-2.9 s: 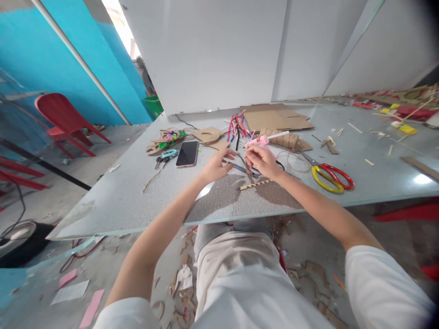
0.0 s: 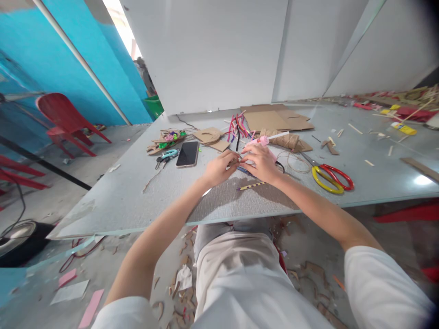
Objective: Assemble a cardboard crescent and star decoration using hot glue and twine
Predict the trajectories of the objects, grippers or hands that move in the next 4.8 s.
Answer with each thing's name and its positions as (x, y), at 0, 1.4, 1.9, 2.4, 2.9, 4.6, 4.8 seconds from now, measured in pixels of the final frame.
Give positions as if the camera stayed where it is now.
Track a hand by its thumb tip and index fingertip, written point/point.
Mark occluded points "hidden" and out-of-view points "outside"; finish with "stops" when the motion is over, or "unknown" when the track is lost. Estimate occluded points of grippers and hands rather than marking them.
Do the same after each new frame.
small cardboard star with twine: (239, 161) (237, 159) (238, 155) (236, 159) (240, 158) (188, 145) (194, 150)
cardboard crescent: (213, 134) (213, 134) (213, 134) (213, 134) (213, 134) (216, 120) (228, 138)
left hand: (236, 164)/(238, 164) (236, 164)/(238, 162) (242, 165)/(237, 139) (208, 134)/(227, 144) (241, 160)/(238, 158) (178, 134)/(185, 138) (190, 140)/(195, 140)
right hand: (238, 163)/(240, 164) (238, 163)/(238, 162) (244, 154)/(245, 156) (242, 157)/(243, 159) (244, 154)/(242, 160) (214, 129)/(216, 124) (225, 144)/(229, 139)

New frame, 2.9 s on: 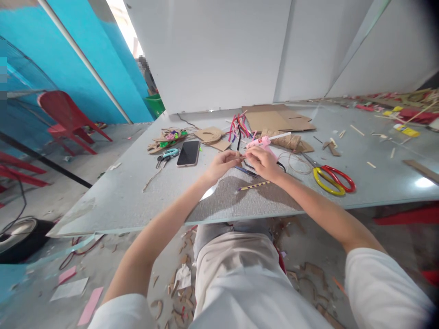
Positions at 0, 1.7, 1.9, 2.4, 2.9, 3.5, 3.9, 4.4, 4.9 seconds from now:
small cardboard star with twine: (241, 158) (190, 144) (195, 149) (208, 158) (206, 153) stops
cardboard crescent: (213, 133) (216, 120) (227, 137) (229, 140) (229, 142) (229, 143) (229, 144) (227, 146) (223, 151)
left hand: (243, 160)/(240, 158) (179, 133)/(187, 137) (191, 139)/(196, 139) (213, 143)/(209, 151) (206, 144)/(210, 146) (207, 144)/(209, 148) (205, 141)/(202, 139) (205, 139)/(205, 142) (201, 138)/(203, 139)
right hand: (246, 155)/(244, 160) (216, 128)/(217, 124) (227, 143)/(231, 139) (230, 152)/(233, 147) (230, 151)/(233, 147) (229, 152)/(233, 148) (229, 153)/(232, 149) (227, 158)/(228, 150) (223, 162)/(226, 156)

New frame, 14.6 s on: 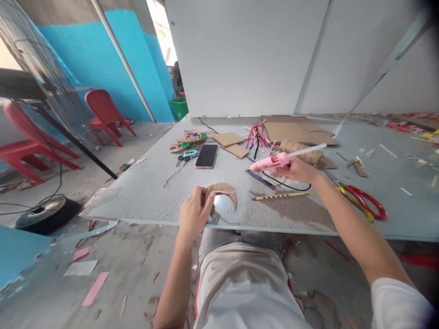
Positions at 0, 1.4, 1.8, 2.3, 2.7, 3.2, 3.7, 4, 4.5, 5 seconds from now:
small cardboard star with twine: hidden hidden (226, 198) (224, 205) (224, 204) (221, 204) stops
pink hot glue gun: (274, 163) (283, 156) stops
left hand: (212, 193)/(208, 196) (224, 200)/(216, 199) (226, 198)/(217, 200) (223, 217)/(219, 204) (225, 218)/(222, 202) (222, 227)/(221, 211) (228, 227)/(222, 208) stops
right hand: (270, 171)/(267, 171) (243, 205)/(238, 187) (238, 205)/(235, 196) (242, 197)/(236, 202) (239, 199)/(239, 199) (242, 196)/(239, 197) (243, 197)/(239, 199) (242, 197)/(239, 199) (244, 199)/(238, 202) (244, 201)/(237, 204)

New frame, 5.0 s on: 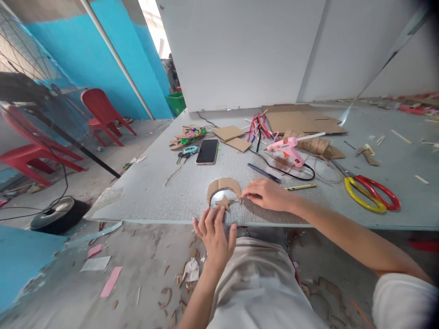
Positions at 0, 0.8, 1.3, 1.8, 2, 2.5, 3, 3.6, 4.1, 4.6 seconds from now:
cardboard crescent: (224, 183) (224, 183) (228, 184) (226, 183) (227, 183) (225, 199) (225, 199) (224, 197) (216, 188) (211, 182)
scissors with red and yellow handles: (361, 188) (361, 188) (361, 188) (369, 190) (387, 198) (332, 249) (325, 251) (307, 259) (285, 268) (281, 265)
left hand: (230, 222)/(224, 208) (241, 209)/(238, 200) (241, 209)/(238, 194) (246, 209)/(241, 192) (249, 215)/(241, 188) (242, 223)/(241, 209) (242, 222)/(241, 219) (236, 217)/(239, 217) (225, 203)/(231, 202) (216, 192)/(219, 192)
right hand: (248, 197)/(241, 200) (247, 199)/(240, 200) (326, 180)/(327, 183) (363, 189)/(379, 197) (382, 204)/(393, 207) (332, 253)/(328, 234) (321, 253)/(320, 234) (298, 266)/(296, 243) (272, 274)/(271, 252) (269, 270)/(269, 250)

